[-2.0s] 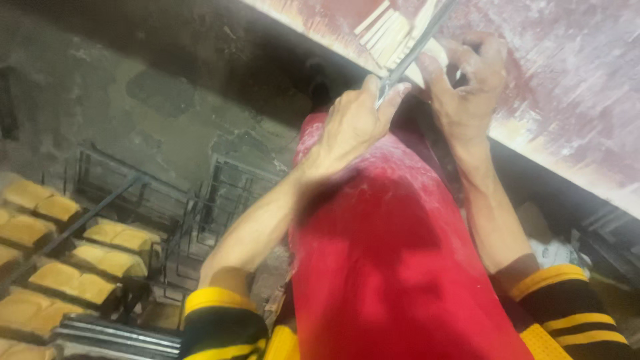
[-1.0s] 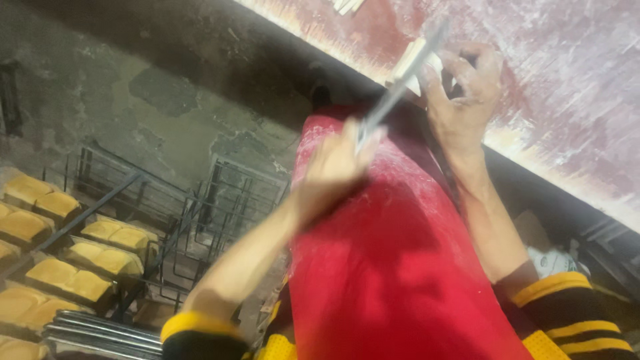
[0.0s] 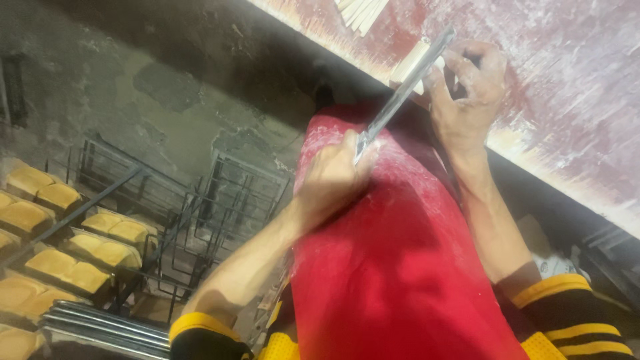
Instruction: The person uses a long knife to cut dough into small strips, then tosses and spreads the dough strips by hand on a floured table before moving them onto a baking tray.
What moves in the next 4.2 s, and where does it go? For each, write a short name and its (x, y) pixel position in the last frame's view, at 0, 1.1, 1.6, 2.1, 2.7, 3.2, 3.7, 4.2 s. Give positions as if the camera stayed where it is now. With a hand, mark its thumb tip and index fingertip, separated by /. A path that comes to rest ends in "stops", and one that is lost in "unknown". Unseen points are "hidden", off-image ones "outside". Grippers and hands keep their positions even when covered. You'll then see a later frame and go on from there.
long metal knife: (397, 101) (418, 74) (402, 105) (426, 71) (412, 108) (423, 86) (388, 88) (418, 109)
stacked block of dough: (418, 66) (430, 72) (427, 72) (434, 77) stops
left hand: (375, 147)/(362, 146) (396, 117)/(376, 126) (378, 151)/(365, 150) (403, 121)/(384, 122) (385, 154)/(371, 153) (403, 132)/(385, 136) (371, 132)/(353, 137) (390, 151)/(383, 147)
right hand: (432, 71)/(441, 59) (430, 72)/(443, 60) (435, 76)/(451, 56) (436, 72)/(448, 62) (442, 79)/(454, 64) (440, 75)/(453, 62) (444, 81)/(454, 63) (448, 82)/(456, 67)

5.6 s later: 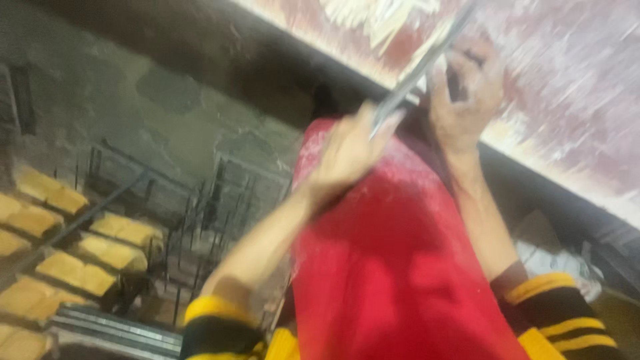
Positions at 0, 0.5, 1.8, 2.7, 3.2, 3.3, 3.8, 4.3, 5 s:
long metal knife: (413, 78) (410, 99) (416, 94) (415, 103) (384, 115) (380, 115) (386, 115) (411, 105) (393, 110)
left hand: (389, 120)/(372, 117) (391, 147)/(370, 149) (402, 135)/(377, 140) (392, 147)/(377, 148) (362, 163)/(350, 164) (362, 167)/(356, 164) (364, 164)/(357, 165) (384, 152)/(369, 151) (377, 151)/(358, 137)
right hand: (435, 64)/(445, 51) (438, 71)/(448, 52) (440, 75)/(451, 57) (440, 79)/(461, 56) (415, 90)/(451, 51) (413, 90)/(449, 53) (417, 89)/(450, 52) (442, 76)/(457, 58) (442, 75)/(462, 58)

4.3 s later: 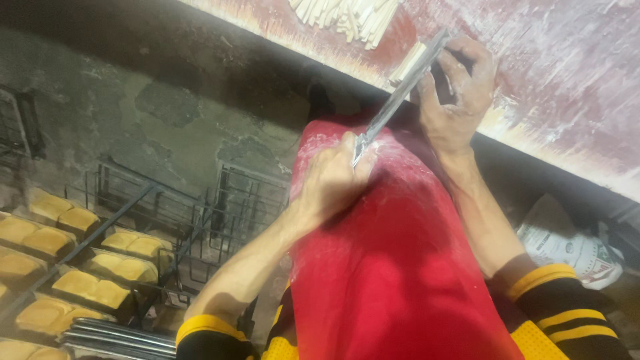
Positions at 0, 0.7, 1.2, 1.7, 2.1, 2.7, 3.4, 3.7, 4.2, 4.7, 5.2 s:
long metal knife: (393, 104) (379, 110) (402, 98) (411, 78) (382, 86) (410, 83) (408, 104) (418, 84) (413, 102) (403, 105) (420, 102)
stacked block of dough: (414, 65) (418, 65) (424, 74) (426, 68) (427, 70) (429, 66) (428, 69) (434, 64) (435, 69) stops
left hand: (370, 153)/(356, 153) (365, 152)/(346, 139) (384, 142)/(362, 145) (390, 122)/(371, 129) (370, 132)/(355, 137) (389, 132)/(370, 138) (385, 148)/(368, 147) (393, 127)/(369, 130) (388, 144)/(368, 144) (386, 142)/(362, 138) (397, 139)/(373, 142)
right hand: (421, 73)/(434, 54) (422, 72)/(439, 53) (426, 75)/(442, 55) (425, 66)/(445, 51) (429, 74)/(450, 56) (432, 69)/(452, 52) (441, 72)/(457, 56) (439, 66)/(470, 48) (445, 69)/(471, 53) (446, 70)/(471, 57) (444, 69)/(478, 54)

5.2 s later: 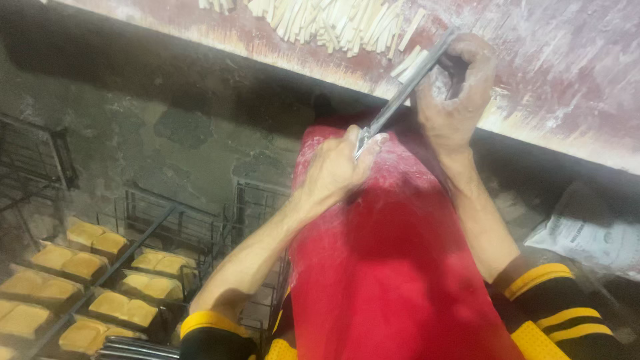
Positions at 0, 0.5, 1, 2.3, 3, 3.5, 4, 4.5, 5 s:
long metal knife: (398, 100) (370, 102) (315, 79) outside outside stops
pile of cut dough strips: (333, 22) (333, 22) outside outside outside outside outside outside outside
left hand: (382, 138)/(361, 144) (352, 149)/(336, 150) (295, 122)/(273, 119) outside outside outside outside outside outside
right hand: (419, 66)/(449, 47) (429, 61)/(452, 48) (460, 60)/(481, 48) (266, 24)/outside outside outside outside outside outside

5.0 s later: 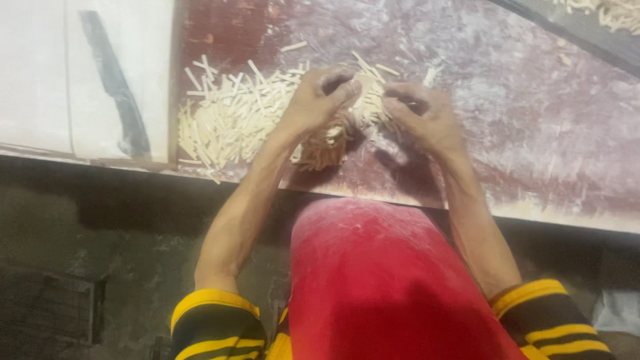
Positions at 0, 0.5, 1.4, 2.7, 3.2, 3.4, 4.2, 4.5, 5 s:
pile of cut dough strips: (285, 115) (296, 115) (282, 111) (299, 113) (299, 112) (320, 97) (365, 70) (363, 52) (358, 65)
left hand: (355, 89)/(353, 79) (327, 85)/(326, 85) (340, 94)/(340, 84) (234, 90)/(219, 77) (232, 125)/(202, 114) (281, 95)/(250, 83) (363, 134)/(331, 115) (369, 95)/(353, 52) (313, 64)/(313, 53)
right hand: (389, 105)/(387, 91) (398, 81)/(400, 89) (387, 95)/(388, 97) (396, 109)/(424, 72) (351, 119)/(370, 83) (331, 85)/(341, 60) (392, 83)/(406, 37) (375, 92)/(385, 40) (389, 36)/(391, 24)

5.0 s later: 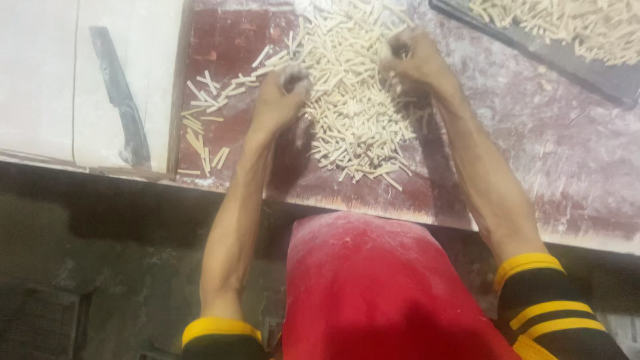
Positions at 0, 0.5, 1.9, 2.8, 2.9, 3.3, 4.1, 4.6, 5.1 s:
pile of cut dough strips: (352, 85) (360, 79) (353, 83) (356, 86) (353, 83) (352, 82) (354, 103) stops
left hand: (308, 83)/(308, 73) (385, 84)/(386, 72) (371, 100)/(361, 90) (340, 107)/(333, 52) (348, 103)/(344, 41) (344, 103)/(339, 42) (301, 137)/(297, 145) (348, 147)/(349, 154) (318, 146)/(305, 140)
right hand: (380, 60)/(382, 49) (392, 82)/(390, 71) (380, 106)/(382, 110) (377, 112)/(377, 107) (365, 124)/(364, 126) (359, 118)/(356, 116) (419, 118)/(422, 110) (388, 147)/(388, 136) (407, 121)/(424, 101)

